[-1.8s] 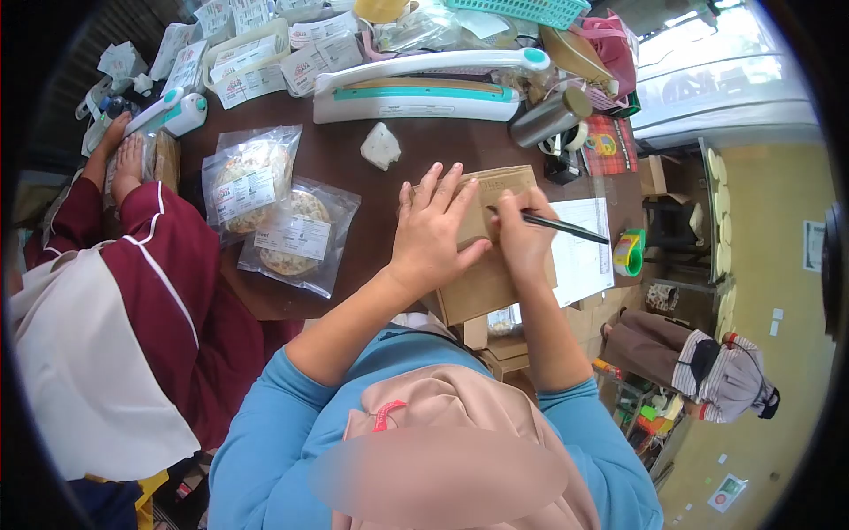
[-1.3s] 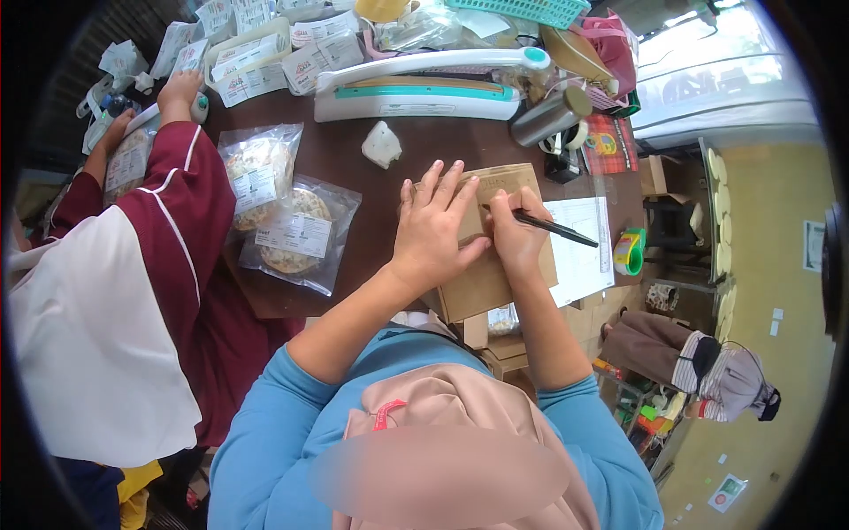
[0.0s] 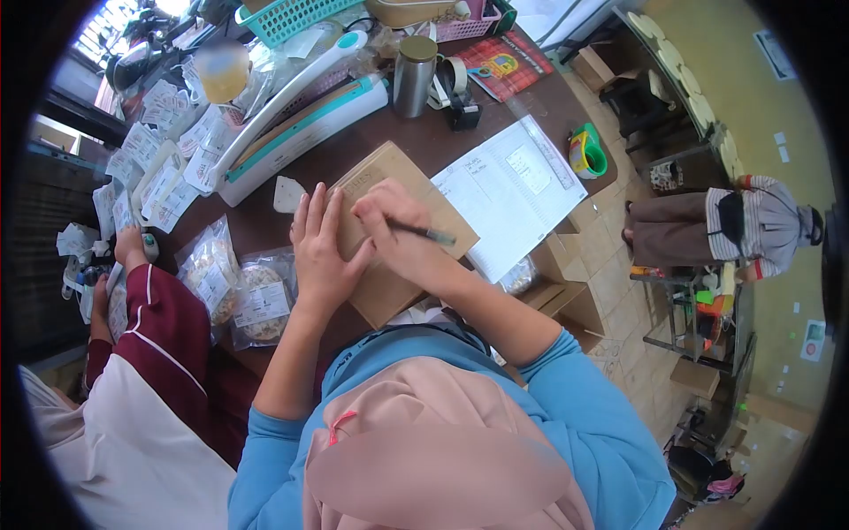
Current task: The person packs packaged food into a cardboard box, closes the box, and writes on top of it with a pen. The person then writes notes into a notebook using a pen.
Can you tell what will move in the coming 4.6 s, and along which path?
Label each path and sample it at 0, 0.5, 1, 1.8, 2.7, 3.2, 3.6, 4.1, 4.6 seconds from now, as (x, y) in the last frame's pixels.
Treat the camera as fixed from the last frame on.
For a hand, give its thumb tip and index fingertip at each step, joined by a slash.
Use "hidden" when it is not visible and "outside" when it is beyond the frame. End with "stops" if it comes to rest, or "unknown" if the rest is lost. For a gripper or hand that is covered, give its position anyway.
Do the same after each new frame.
small taped cardboard box: (391, 233) (384, 234) (369, 242) stops
black pen: (409, 229) (442, 167) (424, 167) (426, 170) (429, 167) (416, 170) stops
right hand: (360, 210)/(361, 210) (379, 160)/(396, 169) (371, 156)/(388, 176) (375, 156)/(392, 177) (381, 156)/(396, 176) (366, 161)/(380, 179) (371, 165)/(384, 180) stops

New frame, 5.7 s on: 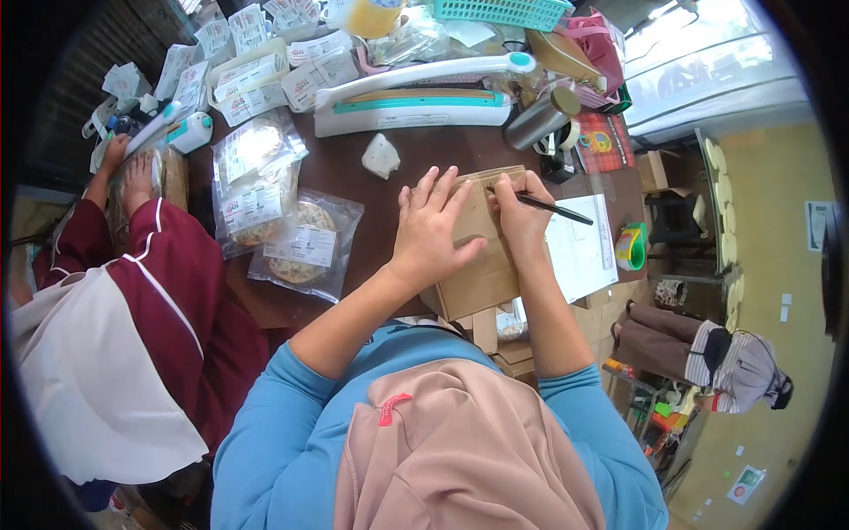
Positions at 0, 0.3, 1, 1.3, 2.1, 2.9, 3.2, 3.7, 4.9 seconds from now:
small taped cardboard box: (479, 242) (482, 241) (476, 248) (477, 248) (658, 322) (625, 349) (598, 329) (594, 323) (591, 321)
black pen: (543, 205) (592, 211) (547, 270) (548, 245) (630, 352) (607, 371) (585, 349) (577, 340) (582, 249)
left hand: (477, 243)/(467, 184) (464, 240)/(421, 174) (437, 247)/(412, 210) (435, 249)/(399, 216) (622, 378)/(627, 269) (619, 341)/(627, 321) (586, 325)/(596, 305) (559, 327)/(568, 318) (454, 335)/(444, 333)
right hand: (502, 176)/(508, 197) (570, 172)/(554, 178) (537, 246)/(528, 248) (537, 225)/(530, 224) (647, 323)/(657, 305) (613, 361)/(613, 364) (593, 340)/(591, 342) (579, 342)/(582, 341) (580, 267)/(578, 272)

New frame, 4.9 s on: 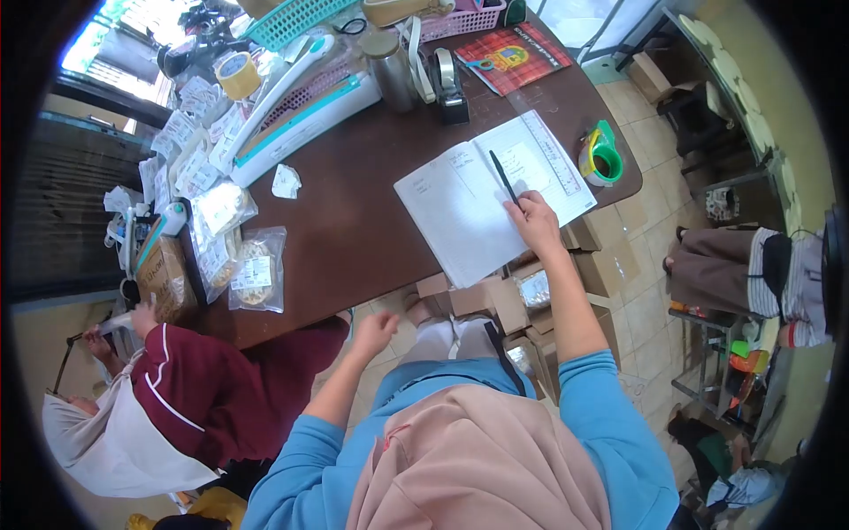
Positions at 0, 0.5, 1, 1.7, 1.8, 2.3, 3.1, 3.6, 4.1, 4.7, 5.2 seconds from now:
black pen: (505, 182) (579, 179) (584, 194) (572, 196) (576, 194) (540, 174) (494, 189) hidden hidden hidden hidden
notebook with red plaid cover: (494, 196) (493, 193) (492, 191) (493, 196) (493, 196) (493, 196) (488, 193) (527, 179) stops
left hand: (398, 319)/(394, 319) (510, 248)/(514, 229) (533, 221)/(533, 194) (531, 224)/(534, 196) (530, 224)/(533, 195) (493, 306)/(480, 298) (473, 248)/(462, 243) (515, 258)/(521, 226) (396, 377)/(401, 366) (392, 418)/(402, 393) (399, 434)/(403, 406)
right hand: (506, 203)/(516, 210) (558, 175)/(555, 185) (552, 173)/(558, 182) (546, 179)/(552, 191) (549, 176)/(554, 190) (537, 191)/(549, 189) (500, 199)/(503, 185) (619, 274)/(616, 286) (442, 379)/(455, 369) (417, 431)/(428, 428) (404, 445)/(411, 441)

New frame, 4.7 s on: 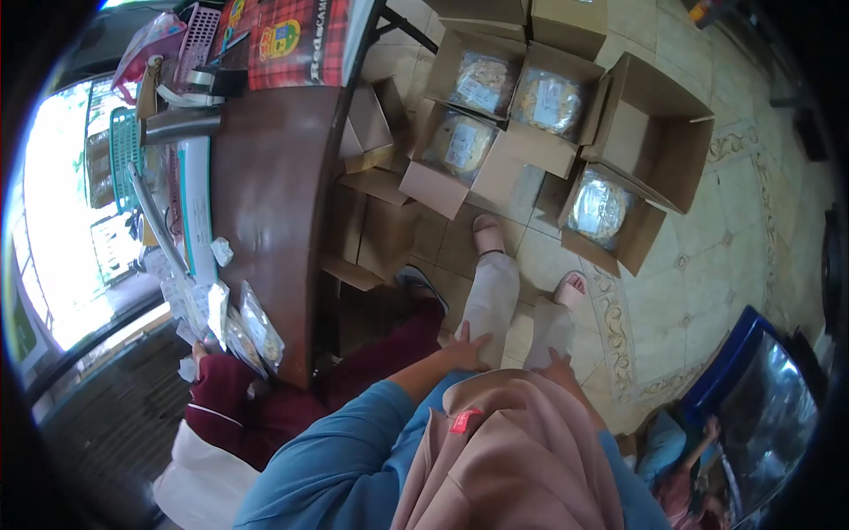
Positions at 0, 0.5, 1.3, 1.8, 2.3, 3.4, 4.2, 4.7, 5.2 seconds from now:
black pen: hidden hidden hidden hidden (291, 70) (261, 112) (257, 96) (257, 109) (254, 111)
notebook with red plaid cover: (302, 37) (302, 37) (293, 35) (271, 83) (290, 101) (279, 116) stops
left hand: (490, 371)/(490, 334) (526, 380)/(512, 345) (361, 53)/(297, 45) (337, 117)/(334, 121) (307, 140)/(300, 129) (257, 116)/(247, 105) stops
right hand: (536, 367)/(552, 352) (547, 385)/(557, 374) (582, 304)/(584, 303) (333, 79)/(323, 59) (311, 65)/(314, 47) (261, 119)/(259, 117) (261, 106)/(261, 109) (260, 110)/(261, 113) (258, 113)/(258, 115)

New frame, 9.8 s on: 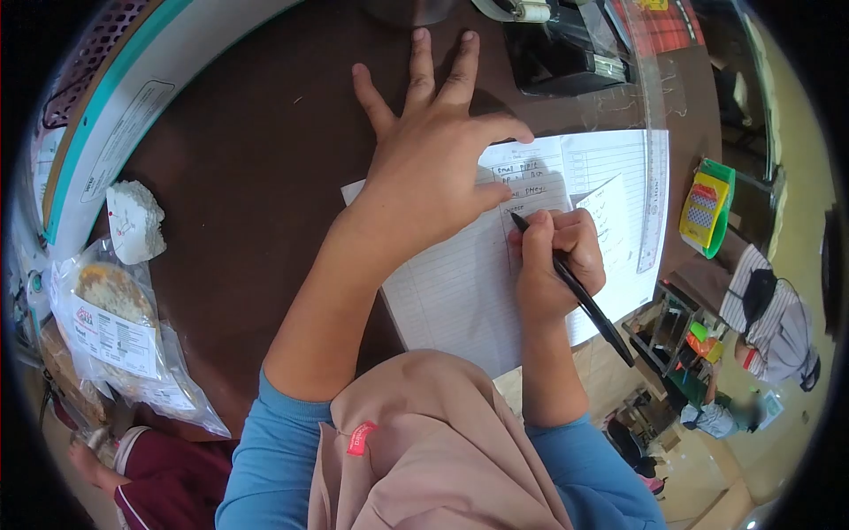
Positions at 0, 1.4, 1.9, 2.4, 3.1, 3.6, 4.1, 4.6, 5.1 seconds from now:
black pen: (572, 286) (587, 289) stops
right hand: (534, 213)/(542, 248) (557, 215)/(559, 245) (562, 215)/(561, 244) (560, 211)/(561, 241) (568, 214)/(566, 240) (564, 211)/(564, 238) (577, 211)/(570, 244) (569, 211)/(565, 244) (566, 211)/(563, 247)

